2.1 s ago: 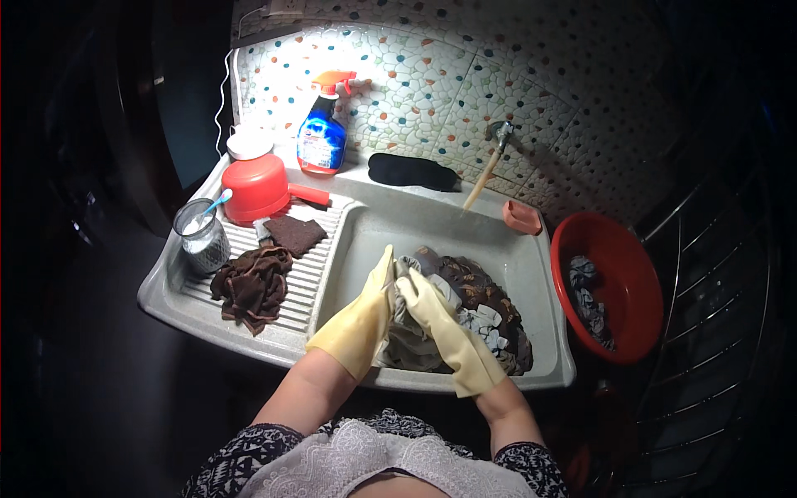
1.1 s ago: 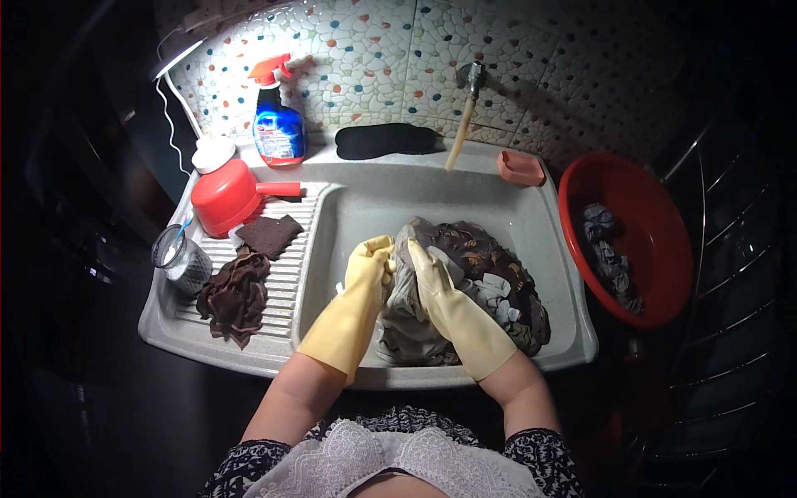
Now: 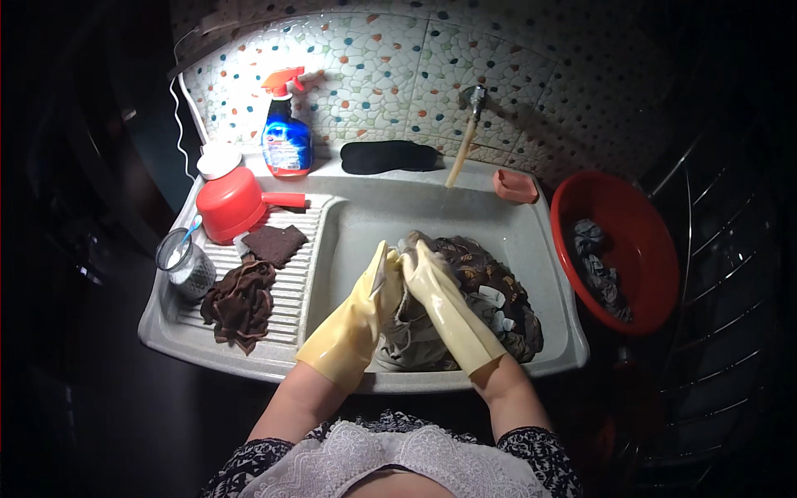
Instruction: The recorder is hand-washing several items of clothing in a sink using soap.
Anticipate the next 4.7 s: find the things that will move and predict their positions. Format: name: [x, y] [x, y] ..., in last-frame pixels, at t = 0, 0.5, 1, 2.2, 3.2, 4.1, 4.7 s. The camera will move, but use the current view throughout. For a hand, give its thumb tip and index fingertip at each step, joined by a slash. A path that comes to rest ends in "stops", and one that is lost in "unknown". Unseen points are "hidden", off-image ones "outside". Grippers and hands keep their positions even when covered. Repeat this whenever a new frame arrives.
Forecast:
bar of soap: [407, 248] [418, 253] [406, 254] [414, 259] [442, 303] [402, 255] [409, 255]
left hand: [404, 250]/[414, 254] [374, 244]/[403, 256] [385, 264]/[387, 276] [401, 272]/[408, 270] [359, 238]/[361, 239] [399, 278]/[406, 280] [379, 263]/[383, 260]
right hand: [409, 258]/[424, 242] [419, 251]/[418, 259] [418, 251]/[413, 264] [416, 262]/[419, 256] [460, 324]/[443, 295] [409, 266]/[416, 258] [401, 257]/[411, 256]

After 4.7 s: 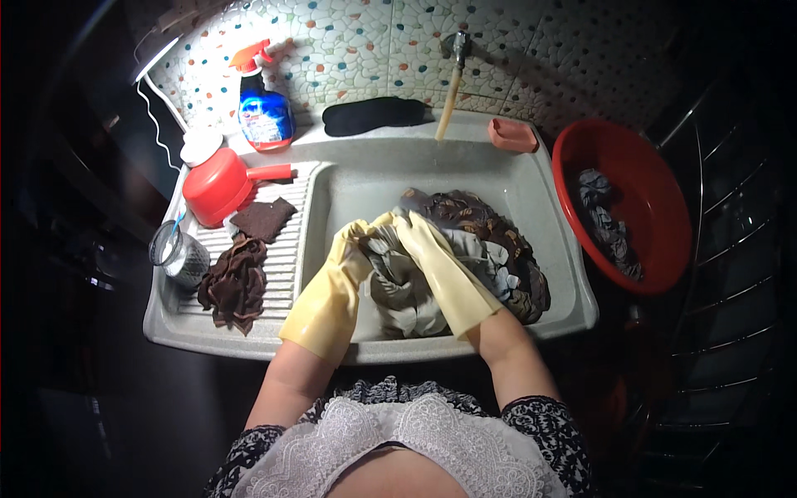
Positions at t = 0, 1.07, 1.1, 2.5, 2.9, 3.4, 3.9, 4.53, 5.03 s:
grey garment with elastic waistband: [401, 284] [402, 288] [407, 287] [428, 281] [411, 286] [429, 286] [425, 286] [395, 284] [381, 283]
bar of soap: [400, 215] [386, 223] [397, 217] hidden [393, 236] [421, 236] [424, 228] [394, 213] [368, 219]
left hand: [368, 227]/[371, 224] [367, 223]/[380, 235] [364, 225]/[375, 239] [395, 247]/[401, 248] [394, 245]/[402, 232] [399, 237]/[404, 245] [402, 241]/[399, 249] [353, 225]/[370, 216] [329, 224]/[337, 226]
right hand: [390, 219]/[402, 216] [386, 228]/[393, 232] [391, 222]/[396, 228] [445, 240]/[460, 236] [391, 248]/[407, 237] [418, 229]/[423, 234] [417, 222]/[414, 240] [396, 214]/[397, 222] [371, 222]/[381, 216]

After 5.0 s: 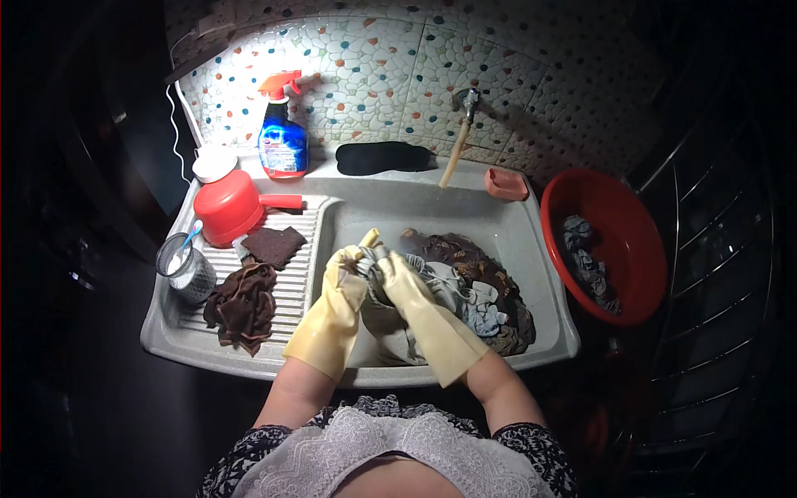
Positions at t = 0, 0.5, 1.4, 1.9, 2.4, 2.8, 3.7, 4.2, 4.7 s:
grey garment with elastic waistband: [390, 314] [435, 309] [397, 318] [394, 317] [407, 311] [406, 311] [404, 301] [408, 297] [418, 313]
bar of soap: [381, 254] [457, 261] [406, 256] [387, 255] [412, 243] [445, 252] [409, 299] [389, 325] [474, 254]
left hand: [350, 255]/[358, 257] [431, 250]/[437, 240] [378, 271]/[389, 262] [376, 274]/[395, 256] [398, 273]/[413, 247] [370, 244]/[369, 255] [381, 267]/[377, 266] [362, 264]/[356, 264] [387, 275]/[388, 275]
right hand: [384, 257]/[391, 252] [443, 246]/[428, 246] [416, 242]/[393, 249] [392, 251]/[392, 261] [410, 243]/[418, 241] [452, 236]/[437, 237] [390, 336]/[377, 315] [405, 338]/[394, 315] [464, 267]/[474, 247]

